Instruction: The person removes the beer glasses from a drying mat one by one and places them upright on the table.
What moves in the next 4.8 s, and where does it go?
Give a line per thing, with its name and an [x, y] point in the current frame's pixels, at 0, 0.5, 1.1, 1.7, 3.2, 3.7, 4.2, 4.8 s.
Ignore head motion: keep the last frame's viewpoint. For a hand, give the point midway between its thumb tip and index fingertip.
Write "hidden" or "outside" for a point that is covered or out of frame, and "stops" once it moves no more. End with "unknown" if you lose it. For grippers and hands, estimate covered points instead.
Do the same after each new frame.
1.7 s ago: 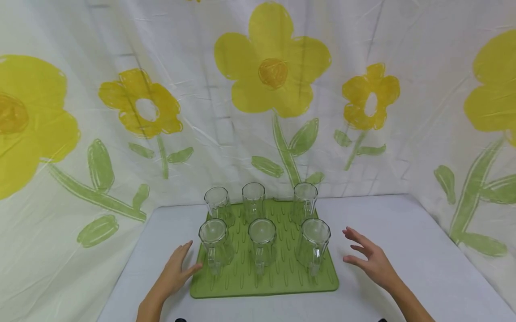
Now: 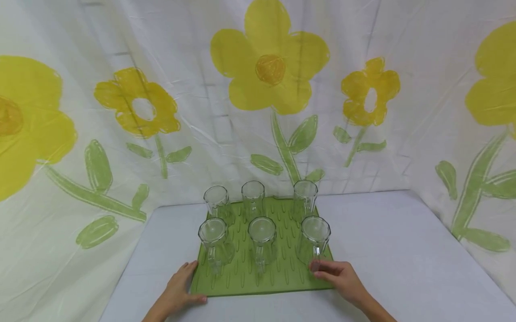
clear glass beer mug: [313, 241] [314, 241] [317, 238] [317, 238] [314, 230] [314, 219] [306, 204] [297, 193]
right hand: [310, 270] [311, 268] [321, 261] [325, 259] [336, 243] [337, 232] [330, 216] [317, 206]

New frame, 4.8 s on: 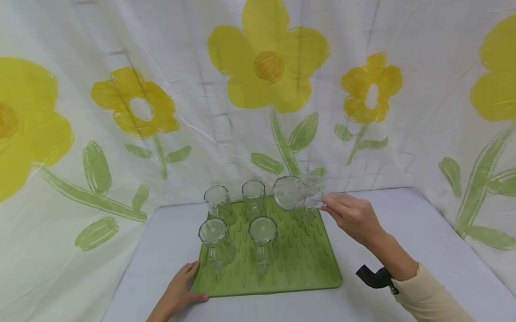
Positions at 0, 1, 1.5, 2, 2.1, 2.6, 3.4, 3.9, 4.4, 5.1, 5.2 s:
clear glass beer mug: [298, 192] [292, 190] [290, 194] [284, 195] [284, 195] [281, 194] [275, 196] [273, 197] [272, 198] [273, 192] [272, 192]
left hand: [200, 280] [200, 281] [192, 267] [189, 221] [192, 213] [220, 192] [255, 183] [267, 196] [268, 198] [264, 194] [262, 193]
right hand: [318, 205] [310, 201] [307, 205] [302, 206] [302, 206] [302, 206] [296, 208] [294, 210] stops

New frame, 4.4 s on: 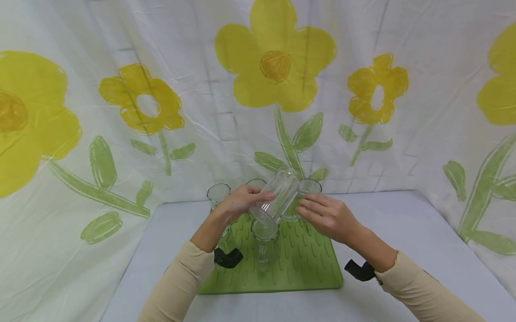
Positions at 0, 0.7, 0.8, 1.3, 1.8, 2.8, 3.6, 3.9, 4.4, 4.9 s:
clear glass beer mug: [275, 197] [276, 191] [275, 191] [274, 190] [277, 193] [281, 197] [284, 191] [289, 187] [300, 178] [313, 168]
left hand: [270, 197] [267, 193] [265, 192] [266, 193] [270, 195] [273, 201] [275, 198] [275, 200] [258, 206] [225, 210]
right hand: [295, 210] [295, 210] [295, 209] [302, 193] [307, 188] [305, 192] [310, 187] [315, 184] [325, 178] [337, 169]

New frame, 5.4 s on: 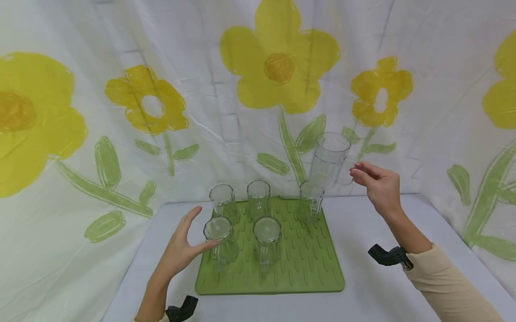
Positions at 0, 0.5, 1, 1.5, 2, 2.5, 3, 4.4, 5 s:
clear glass beer mug: [329, 161] [342, 159] [347, 167] [344, 175] [341, 182] [342, 188] stops
left hand: [205, 224] [197, 237] [196, 253] [200, 266] [201, 274] stops
right hand: [352, 166] [363, 167] [364, 176] [359, 184] [356, 191] [355, 196] [352, 202] [345, 213] [312, 241]

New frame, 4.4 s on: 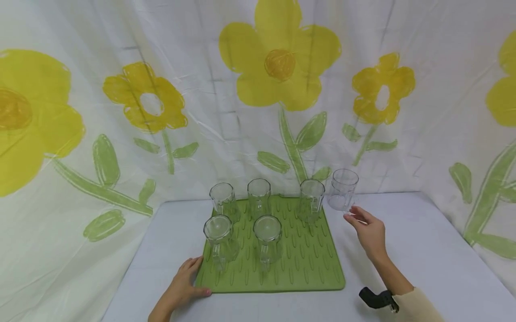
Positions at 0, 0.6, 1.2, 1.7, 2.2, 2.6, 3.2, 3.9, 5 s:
clear glass beer mug: [268, 240] [268, 240] [268, 240] [268, 240] [267, 238] [269, 237] [276, 237] [279, 234] [285, 216]
right hand: [345, 212] [313, 239] [274, 260] [259, 266] [258, 265] [267, 263] [283, 257] [292, 247] [302, 225]

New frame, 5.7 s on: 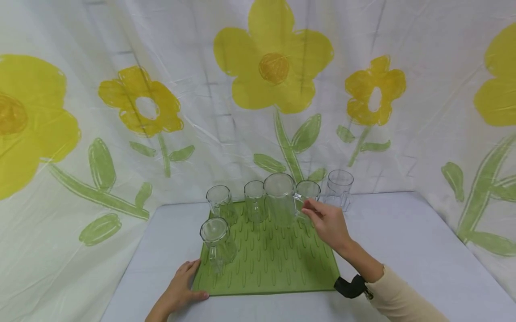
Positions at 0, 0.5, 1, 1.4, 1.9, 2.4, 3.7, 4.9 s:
clear glass beer mug: [280, 201] [279, 196] [279, 194] [279, 192] [278, 190] [277, 187] [270, 188] [264, 192]
right hand: [299, 209] [298, 203] [299, 201] [301, 199] [300, 199] [298, 197] [292, 197] [285, 203]

